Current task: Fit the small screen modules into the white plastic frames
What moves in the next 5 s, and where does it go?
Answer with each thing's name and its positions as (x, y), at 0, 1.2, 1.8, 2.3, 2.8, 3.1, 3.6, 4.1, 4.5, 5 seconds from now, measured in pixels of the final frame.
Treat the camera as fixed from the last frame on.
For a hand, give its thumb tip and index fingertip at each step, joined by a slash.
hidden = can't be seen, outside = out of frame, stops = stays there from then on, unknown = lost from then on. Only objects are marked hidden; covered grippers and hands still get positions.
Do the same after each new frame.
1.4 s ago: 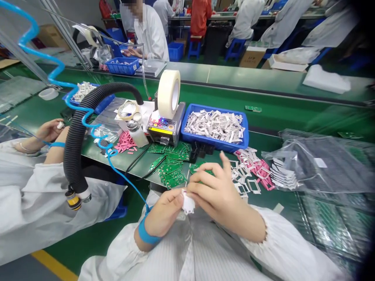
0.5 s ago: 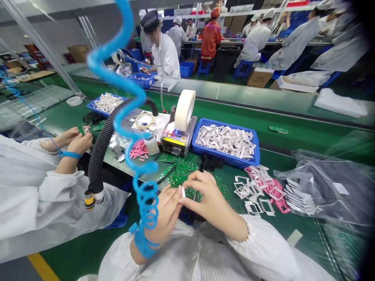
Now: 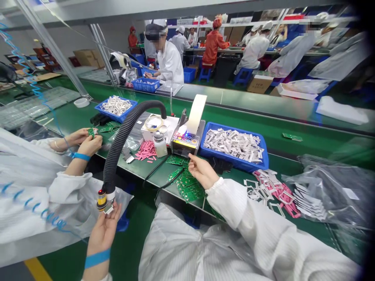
white plastic frame with fitted screen module: (110, 209) (192, 201) (197, 221) (196, 206) (217, 211) hidden hidden hidden hidden hidden
green circuit board: hidden hidden hidden (227, 187) (265, 182) (245, 193) (261, 196) (286, 128) (281, 136) (315, 143)
left hand: (106, 212)/(106, 198) (190, 203)/(193, 191) (192, 217)/(197, 205) (193, 202)/(193, 196) (211, 206)/(213, 198) (213, 208)/(215, 200) (220, 205)/(218, 191) (207, 194)/(207, 188) (197, 198)/(193, 193) (207, 199)/(208, 196)
right hand: (190, 152)/(187, 153) (198, 196)/(201, 204) (201, 220)/(195, 217) (210, 186)/(217, 184) (244, 216)/(237, 210) (229, 225)/(219, 222) (224, 221)/(226, 211) (279, 137)/(281, 136) (273, 142)/(276, 141) (290, 173)/(290, 177)

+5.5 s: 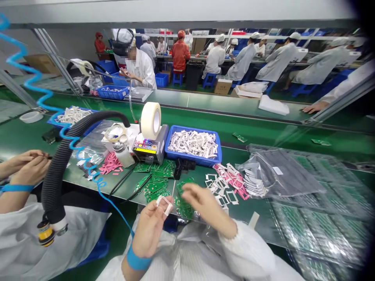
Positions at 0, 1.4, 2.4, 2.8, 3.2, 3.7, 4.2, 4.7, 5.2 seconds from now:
white plastic frame: (165, 205) (58, 241) (174, 244) (177, 244) (176, 237) (165, 213) (158, 226) (147, 232) (159, 238)
small dark screen module: hidden hidden (180, 217) (183, 216) (180, 214) (171, 204) (172, 210) (162, 218) (167, 209)
left hand: (163, 205)/(166, 201) (61, 236)/(61, 231) (170, 252)/(185, 238) (175, 254)/(190, 237) (175, 244)/(187, 233) (159, 211)/(173, 213) (154, 226)/(170, 227) (138, 233)/(160, 234) (156, 256)/(173, 231)

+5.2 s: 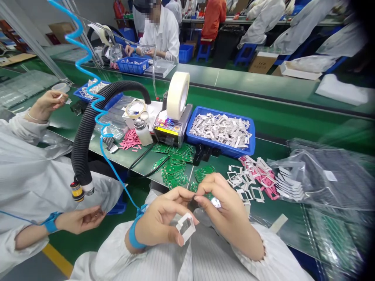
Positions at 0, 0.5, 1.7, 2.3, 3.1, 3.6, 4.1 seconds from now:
white plastic frame: (186, 228) (188, 226) (181, 198) (188, 205) (194, 201) stops
small dark screen module: (194, 198) (193, 201) (198, 197) (188, 205) (194, 200) stops
left hand: (184, 247)/(202, 224) (189, 245)/(202, 222) (173, 188)/(191, 196) (181, 205)/(200, 207) (188, 197)/(198, 191) unknown
right hand: (197, 192)/(197, 198) (199, 193)/(199, 198) (222, 200)/(222, 197) (197, 210)/(199, 199) (222, 218)/(221, 174) (248, 147)/(250, 144) (267, 169)/(264, 168)

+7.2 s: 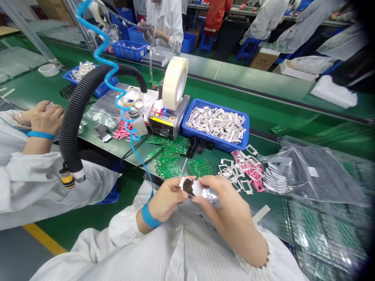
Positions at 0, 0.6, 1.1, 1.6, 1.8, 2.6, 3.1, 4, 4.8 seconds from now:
white plastic frame: (187, 186) (187, 184) (195, 192) (190, 185) (188, 184) (180, 182) (168, 178) (93, 184) (145, 173)
small dark screen module: (188, 187) hidden hidden hidden hidden hidden hidden (93, 184) (145, 173)
white backlight panel: (197, 188) (187, 183) (195, 191) (189, 183) (188, 182) (180, 182) (168, 177) hidden hidden
small pink connector strip: hidden hidden (262, 188) (271, 179) (260, 180) (209, 182) (174, 184) hidden hidden
left hand: (189, 194)/(194, 179) (187, 180)/(196, 182) (187, 187)/(204, 188) (181, 176)/(198, 184) (181, 176)/(194, 183) (176, 181)/(186, 186) (164, 178)/(174, 168) (89, 184)/(89, 176) (143, 173)/(144, 169)
right hand: (200, 195)/(198, 182) (181, 203)/(181, 178) (261, 188)/(258, 187) (268, 184)/(266, 185) (208, 200)/(197, 195) (191, 184)/(184, 192) (173, 184)/(174, 179) (170, 133)/(168, 134) (155, 183)/(161, 189)

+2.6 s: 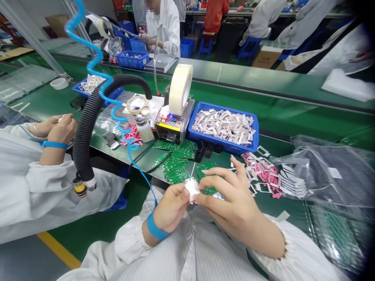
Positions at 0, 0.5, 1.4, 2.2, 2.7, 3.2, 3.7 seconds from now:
white plastic frame: (192, 190) (179, 185) (102, 191) (154, 179) (183, 185) (181, 182) (186, 199)
small dark screen module: hidden hidden (102, 191) (154, 179) (183, 185) (182, 183) (187, 200)
white backlight panel: (192, 189) (179, 184) hidden hidden hidden hidden hidden
small pink connector strip: (222, 188) (186, 191) hidden hidden hidden hidden hidden
left hand: (188, 188)/(198, 193) (175, 185)/(184, 174) (98, 192)/(99, 183) (151, 179)/(153, 175) (178, 183)/(183, 175) (179, 178)/(181, 173) (183, 193)/(185, 189)
right hand: (204, 191)/(197, 199) (184, 192)/(186, 185) (176, 137)/(174, 139) (167, 191)/(173, 197) (188, 183)/(190, 190) (190, 175)/(191, 181) (184, 207)/(178, 185)

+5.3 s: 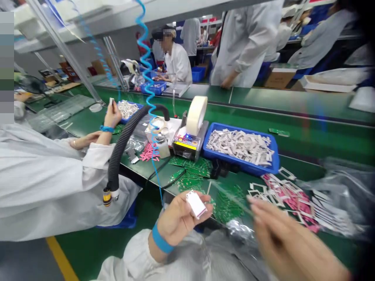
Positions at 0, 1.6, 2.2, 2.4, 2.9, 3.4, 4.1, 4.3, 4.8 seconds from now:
green circuit board: (231, 196) (195, 203) (279, 150) (312, 124) (316, 147) (316, 147) (316, 147) (316, 147) hidden
white plastic frame: hidden hidden hidden hidden hidden (259, 193) (199, 218) (184, 213) (114, 210)
small dark screen module: hidden hidden hidden hidden hidden hidden (216, 175) (219, 173) (124, 206)
left hand: (193, 207)/(201, 197) (196, 216)/(203, 203) (218, 192)/(217, 182) (204, 192)/(203, 189) (192, 196)/(190, 191) (210, 202)/(220, 206) (196, 210)/(203, 206) (182, 207)/(189, 202) (114, 211)/(113, 202)
right hand: (252, 224)/(242, 213) (218, 235)/(200, 227) (265, 163)/(265, 157) (294, 135)/(297, 132) (295, 156)/(300, 154) (262, 195)/(257, 188) (213, 179)/(214, 175) (222, 176)/(222, 175) (118, 202)/(120, 203)

